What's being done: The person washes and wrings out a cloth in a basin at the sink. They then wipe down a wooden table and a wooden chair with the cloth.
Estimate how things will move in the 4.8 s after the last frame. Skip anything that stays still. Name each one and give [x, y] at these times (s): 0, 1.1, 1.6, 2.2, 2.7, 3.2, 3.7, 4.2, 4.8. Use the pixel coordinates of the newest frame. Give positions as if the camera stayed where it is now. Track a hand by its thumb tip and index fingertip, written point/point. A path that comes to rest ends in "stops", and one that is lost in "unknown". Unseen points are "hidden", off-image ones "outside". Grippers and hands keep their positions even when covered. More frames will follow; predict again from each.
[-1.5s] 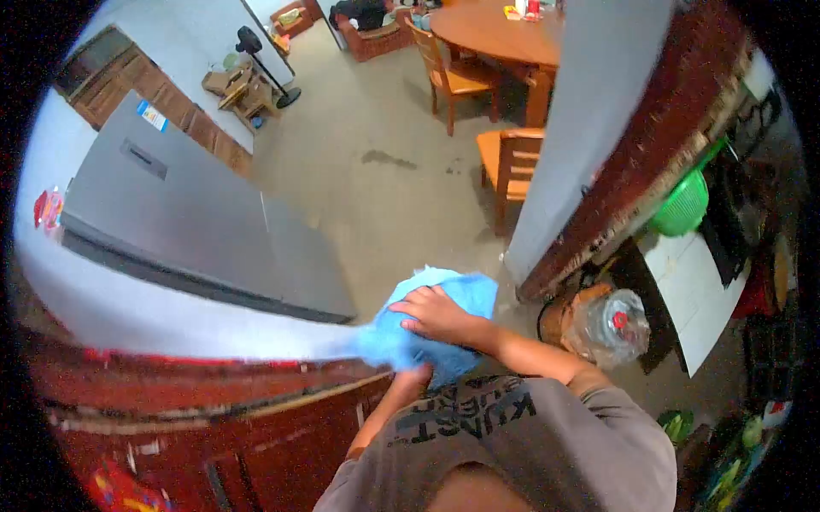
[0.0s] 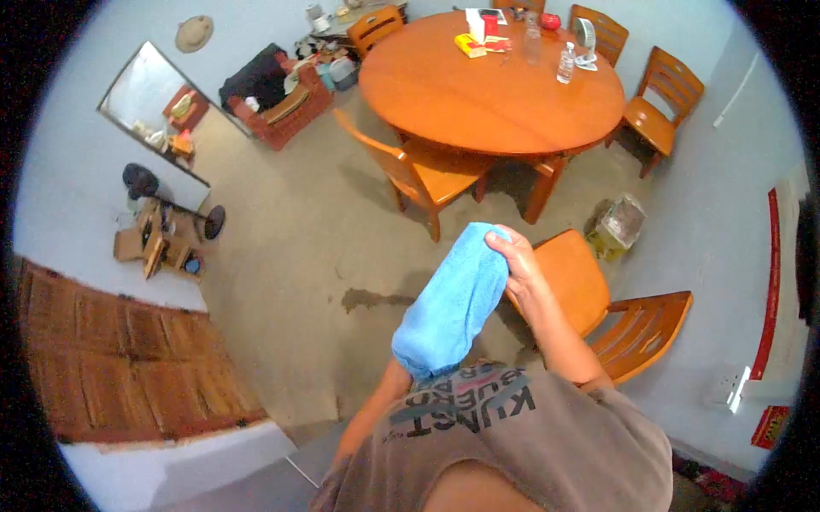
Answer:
blue cloth: [452, 301] [454, 135] [516, 87] [516, 111] [494, 88] [488, 84] [504, 110] [517, 134] [493, 110]
left hand: [410, 318]/[431, 311] [412, 117]/[432, 114] [464, 88]/[474, 89] [515, 123]/[514, 111] [495, 97]/[492, 85] [490, 89]/[488, 78] [506, 119]/[502, 106] [522, 145]/[519, 130] [498, 116]/[493, 104]
right hand: [487, 233]/[480, 231] [496, 128]/[506, 123] [558, 95]/[559, 89] [529, 114]/[529, 101] [503, 91]/[503, 79] [498, 84]/[499, 73] [513, 110]/[511, 97] [528, 137]/[523, 122] [502, 111]/[499, 98]

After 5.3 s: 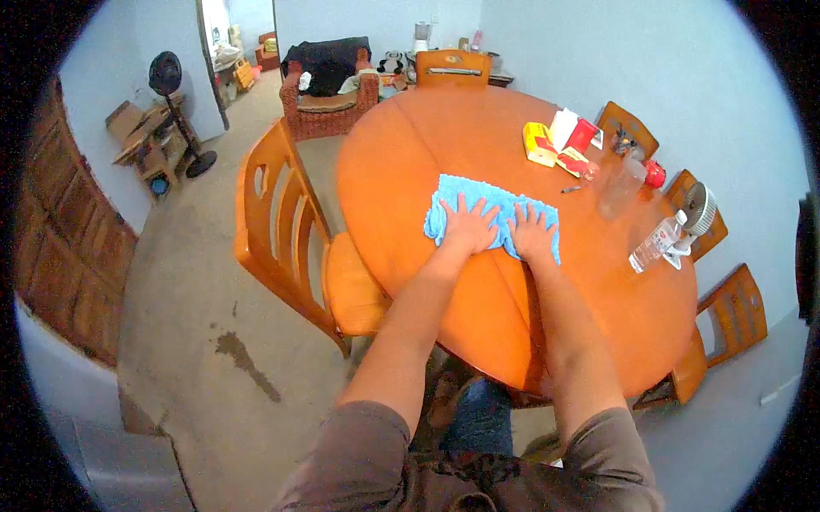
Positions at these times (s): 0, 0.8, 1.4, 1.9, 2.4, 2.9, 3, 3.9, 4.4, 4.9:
blue cloth: [495, 215] [481, 298] [450, 259] [435, 211] [438, 203] [479, 278] [490, 289] [563, 315] [574, 250] [574, 229]
left hand: [495, 225]/[496, 204] [483, 327]/[491, 293] [449, 273]/[453, 247] [435, 218]/[436, 199] [437, 210]/[437, 190] [470, 294]/[477, 266] [478, 307]/[487, 277] [558, 332]/[573, 305] [570, 259]/[575, 237] unknown
right hand: [509, 218]/[520, 201] [502, 315]/[512, 283] [466, 270]/[476, 240] [449, 215]/[458, 193] [451, 206]/[459, 187] [492, 285]/[500, 257] [501, 298]/[508, 269] [573, 324]/[585, 297] [582, 252]/[593, 237] [584, 227]/[595, 217]

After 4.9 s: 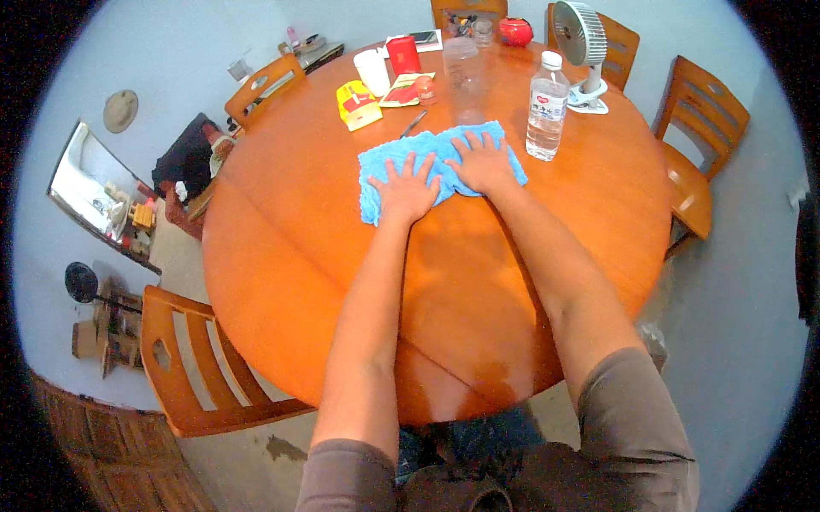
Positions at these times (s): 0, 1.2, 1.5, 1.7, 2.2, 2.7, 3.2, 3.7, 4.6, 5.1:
blue cloth: [441, 168] [523, 332] [567, 304] [586, 261] [590, 194] [575, 192] [568, 189] [569, 190] [539, 194] [519, 197]
clear water bottle with white cap: [547, 109] [547, 109] [547, 109] [547, 109] [547, 109] [545, 98] [424, 108] [346, 131] stops

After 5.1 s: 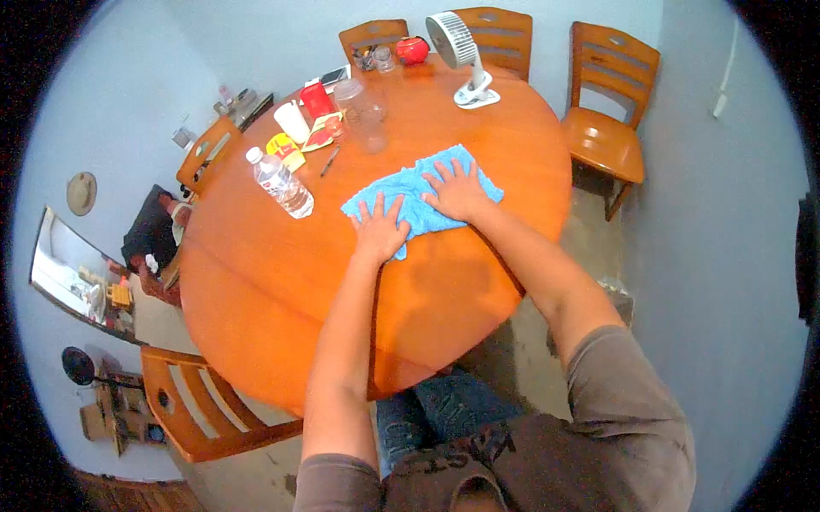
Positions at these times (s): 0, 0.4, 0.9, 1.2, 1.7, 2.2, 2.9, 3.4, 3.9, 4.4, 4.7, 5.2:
blue cloth: [420, 197] [441, 253] [429, 309] [426, 317] [438, 293] [450, 286] [496, 194] [504, 156] [502, 148] [497, 188] [484, 238] [426, 329]
left hand: [406, 220]/[399, 193] [423, 281]/[417, 246] [418, 336]/[405, 301] [418, 350]/[397, 309] [438, 310]/[423, 274] [462, 305]/[449, 268] unknown

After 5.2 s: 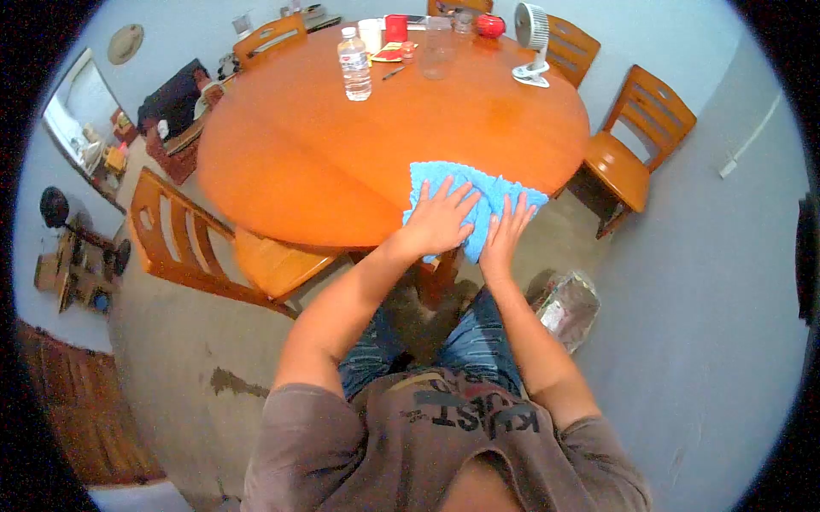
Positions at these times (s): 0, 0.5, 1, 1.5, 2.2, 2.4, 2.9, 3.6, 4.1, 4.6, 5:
blue cloth: [470, 209] [388, 215] [374, 200] [338, 185] [340, 178] [359, 190] [402, 211] [360, 141] [344, 122] [359, 138] [402, 172]
left hand: [468, 224]/[475, 190] [382, 235]/[375, 195] [373, 212]/[355, 184] [335, 190]/[316, 170] unknown
right hand: [491, 212]/[508, 193] [402, 213]/[412, 179] [380, 191]/[380, 163] [341, 172]/[339, 149] [347, 170]/[343, 152] [368, 183]/[363, 163] [416, 208]/[409, 183] [364, 132]/[366, 117] [349, 112]/[354, 100] [365, 130]/[367, 115] [418, 164]/[415, 141]

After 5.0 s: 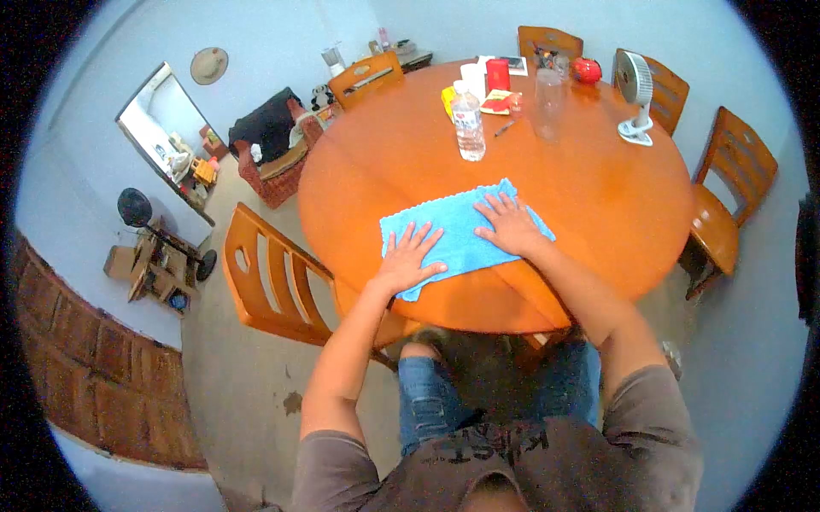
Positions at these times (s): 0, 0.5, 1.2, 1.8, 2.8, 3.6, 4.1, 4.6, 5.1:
blue cloth: [459, 236] [477, 272] [479, 229] [468, 191] [471, 271] [458, 264] [459, 188] [426, 120] [442, 152]
left hand: [446, 265]/[439, 228] [429, 334]/[425, 294] [384, 204]/[385, 199] [351, 158]/[357, 157] [396, 291]/[397, 275] [361, 226]/[366, 223] [316, 106]/[323, 100] [288, 68]/[295, 60] [292, 54]/[300, 49]
right hand: [477, 228]/[479, 200] [531, 276]/[530, 243] [553, 176]/[555, 180] [554, 142]/[554, 134] [540, 283]/[540, 276] [526, 233]/[524, 225] [568, 68]/[566, 64] [542, 11]/[549, 9] [545, 3]/outside

